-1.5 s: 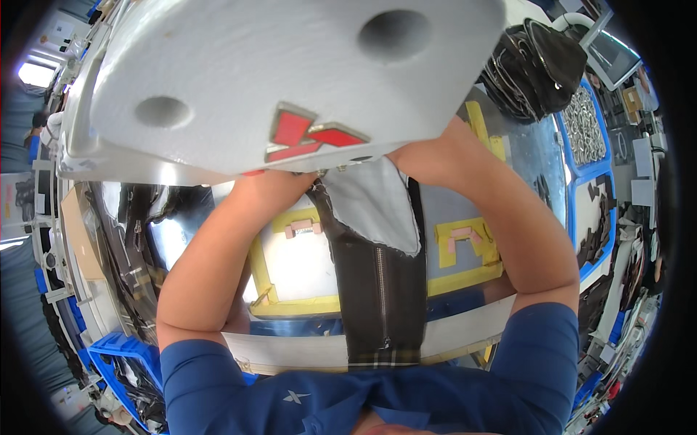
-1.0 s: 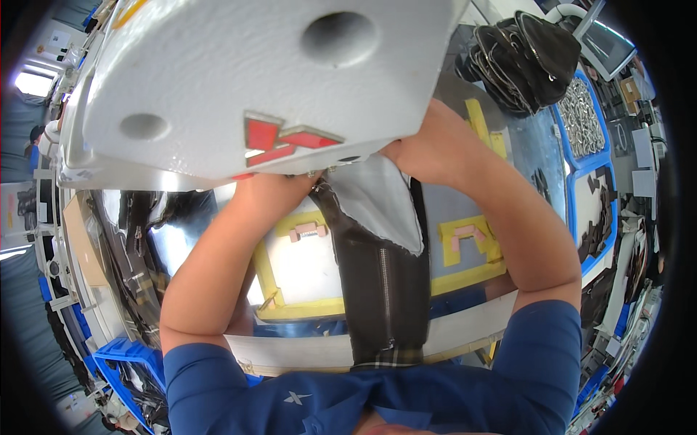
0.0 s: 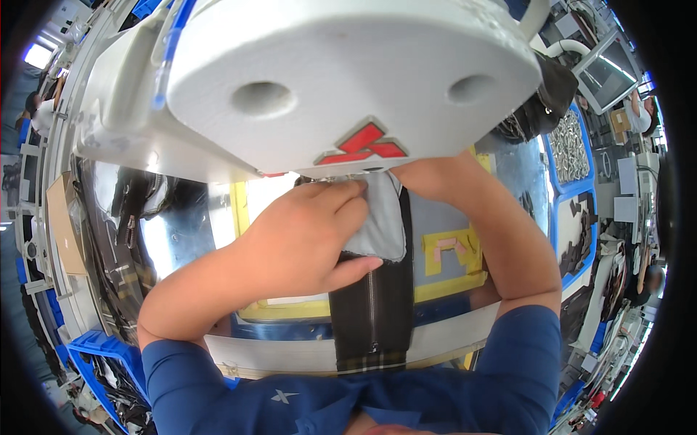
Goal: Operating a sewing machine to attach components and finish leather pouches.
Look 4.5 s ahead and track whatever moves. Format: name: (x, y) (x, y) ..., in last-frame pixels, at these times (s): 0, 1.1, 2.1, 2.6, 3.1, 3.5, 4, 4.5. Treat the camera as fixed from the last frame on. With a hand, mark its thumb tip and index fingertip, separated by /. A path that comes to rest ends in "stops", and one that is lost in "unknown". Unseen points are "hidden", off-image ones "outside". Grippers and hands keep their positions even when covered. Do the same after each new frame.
dark zippered bag panel with pouch and plaid end: (371, 268) (357, 265) (359, 268) (371, 263) (375, 264) (392, 279) (270, 300) (412, 399)
left hand: (365, 266)/(353, 218) (342, 272)/(341, 212) (342, 277)/(341, 213) (355, 276)/(364, 214) (358, 270)/(371, 217) (364, 274)/(373, 255) (57, 265)/(50, 252) (394, 407)/(388, 388)
right hand: (379, 152)/(388, 150) (374, 160)/(362, 139) (374, 155)/(361, 136) (389, 149)/(377, 134) (397, 152)/(401, 152) (415, 188)/(416, 177) (381, 347)/(400, 330) (463, 402)/(436, 375)

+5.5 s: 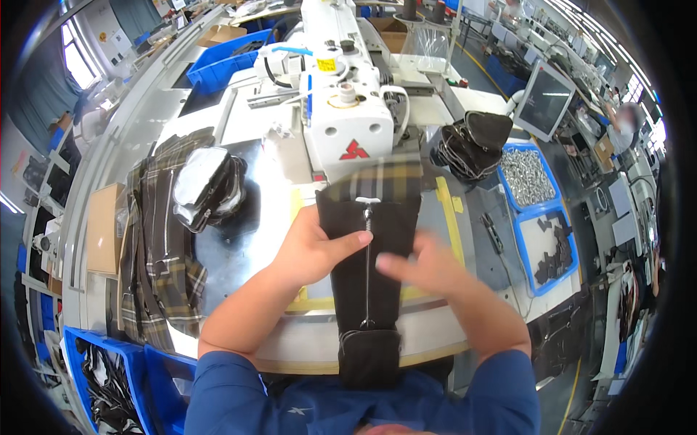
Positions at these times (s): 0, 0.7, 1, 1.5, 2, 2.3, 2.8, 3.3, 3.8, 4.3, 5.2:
dark zippered bag panel with pouch and plaid end: (368, 274) (373, 266) (368, 272) (379, 283) (381, 283) (385, 284) (384, 292) (373, 277) (370, 283) (376, 293) (373, 291)
left hand: (365, 234)/(368, 215) (375, 259)/(380, 237) (374, 258)/(378, 241) (370, 287)/(382, 262) (354, 287)/(371, 277) (354, 285)/(374, 281) (360, 293)/(366, 294) (352, 272)/(358, 273) (351, 287)/(359, 285) (359, 295)/(363, 297) (356, 297)/(361, 286)
right hand: (376, 269)/(374, 245) (396, 202)/(389, 187) (402, 260)/(387, 226) (387, 260)/(383, 236) (375, 259)/(369, 231) (373, 268)/(366, 232) (368, 272)/(363, 247) (381, 257)/(378, 200) (391, 260)/(382, 243) (384, 272)/(376, 261) (380, 277)/(379, 270)

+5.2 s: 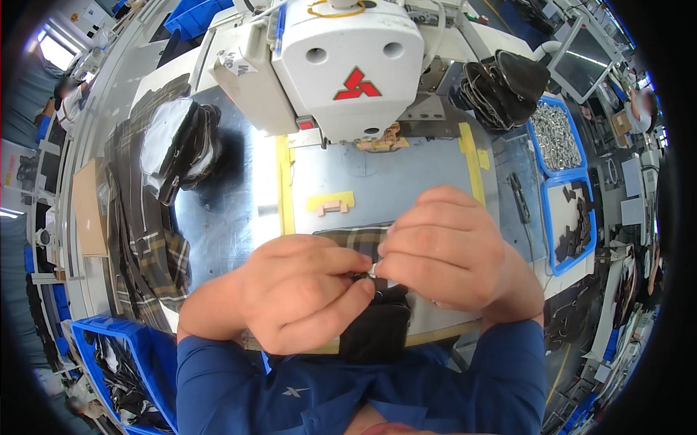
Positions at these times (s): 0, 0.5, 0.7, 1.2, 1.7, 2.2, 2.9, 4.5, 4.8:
dark zippered bag panel with pouch and plaid end: (381, 289) (368, 292) (367, 291) (375, 297) (374, 292) (368, 270) (369, 274) (387, 252) (388, 248)
left hand: (358, 295)/(365, 284) (339, 299)/(343, 274) (334, 278)/(344, 269) (351, 286)/(363, 285) (358, 274)/(354, 268) (373, 236)/(375, 197) (373, 236)/(372, 230) (383, 189)/(361, 154) (376, 211)/(361, 160)
right hand: (392, 269)/(390, 262) (399, 290)/(394, 282) (399, 287)/(395, 279) (399, 297)/(395, 288) (395, 276)/(392, 264) (392, 223)/(394, 207) (393, 230)/(394, 220) (399, 168)/(415, 179) (396, 168)/(412, 172)

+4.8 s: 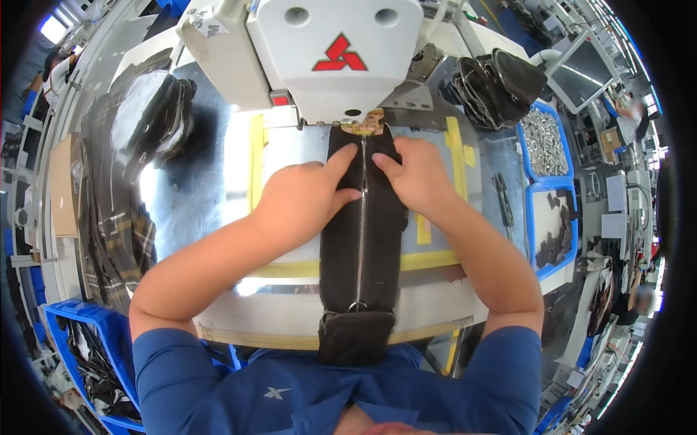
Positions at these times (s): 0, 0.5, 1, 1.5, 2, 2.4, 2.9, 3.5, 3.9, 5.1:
small dark leather tab: hidden hidden hidden hidden hidden hidden hidden (555, 226) (392, 133) (368, 155)
left hand: (351, 202)/(340, 146) (360, 226)/(363, 156) (362, 233)/(365, 163) (364, 234)/(367, 164) (359, 233)/(363, 162) (362, 234)/(367, 163) (339, 228)/(355, 159) (355, 227)/(368, 162) (364, 233)/(372, 185) (365, 237)/(378, 196)
right hand: (376, 157)/(393, 164) (380, 163)/(396, 161) (361, 208)/(374, 171) (367, 217)/(371, 170) (364, 214)/(372, 169) (370, 214)/(377, 168) (501, 178)/(507, 174) (556, 227)/(558, 223) (396, 150)/(396, 141) (380, 171)/(373, 156)

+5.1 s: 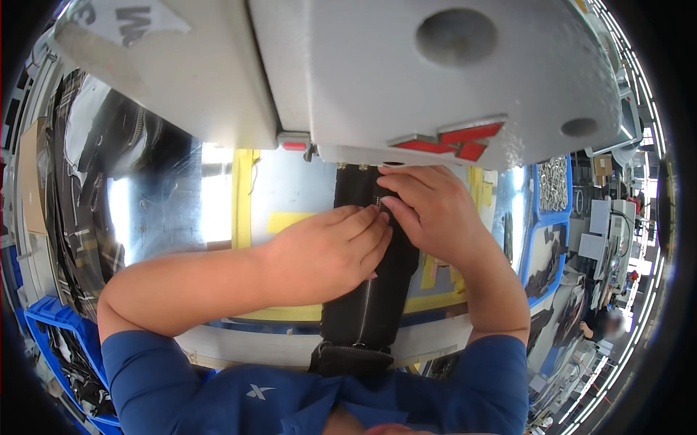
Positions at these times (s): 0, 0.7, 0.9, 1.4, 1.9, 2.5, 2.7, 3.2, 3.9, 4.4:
dark zippered bag panel with pouch and plaid end: (369, 278) (369, 271) (368, 272) (363, 273) (350, 272) (346, 271) (344, 270) (342, 269) (357, 270) (360, 273)
small dark leather tab: (380, 179) (375, 173) (376, 172) (375, 169) (359, 168) hidden hidden hidden hidden hidden
left hand: (366, 272)/(385, 231) (357, 244)/(371, 194) (355, 242)/(369, 192) (359, 245)/(362, 193) (353, 242)/(346, 187) (354, 243)/(342, 192) (353, 244)/(341, 192) (351, 244)/(339, 189) (345, 252)/(358, 186) (351, 248)/(360, 187)
right hand: (392, 201)/(387, 183) (389, 201)/(387, 194) (394, 207)/(386, 194) (394, 203)/(383, 187) (380, 193)/(370, 175) (379, 193)/(369, 176) (375, 196)/(365, 176) (370, 201)/(360, 173) (537, 178)/(536, 175) (539, 203)/(541, 202)

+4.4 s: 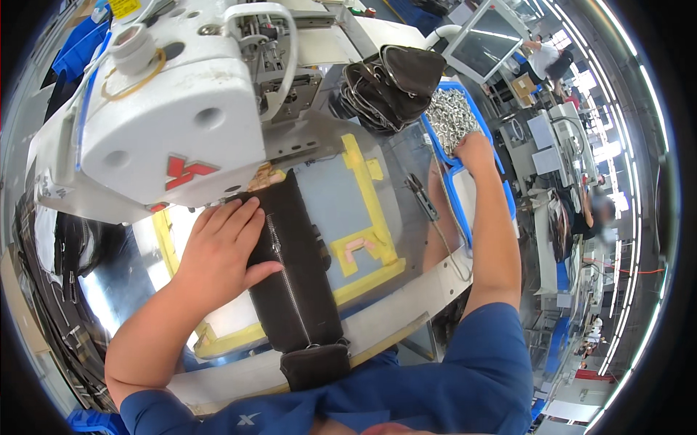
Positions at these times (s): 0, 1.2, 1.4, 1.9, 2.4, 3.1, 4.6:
small silver metal ring: (457, 150) (289, 204) (287, 201) (276, 210) (271, 207) (276, 202) hidden
left hand: (274, 267)/(257, 215) (282, 269)/(273, 227) (281, 268)/(272, 226) (279, 268)/(274, 223) (280, 268)/(268, 217) (282, 270)/(270, 212) (272, 262)/(263, 211)
right hand: (458, 151)/(460, 148) (292, 205)/(288, 198) (291, 209)/(284, 200) (287, 203)/(279, 196) (284, 204)/(274, 198) (281, 192)/(279, 188) (285, 208)/(278, 198)

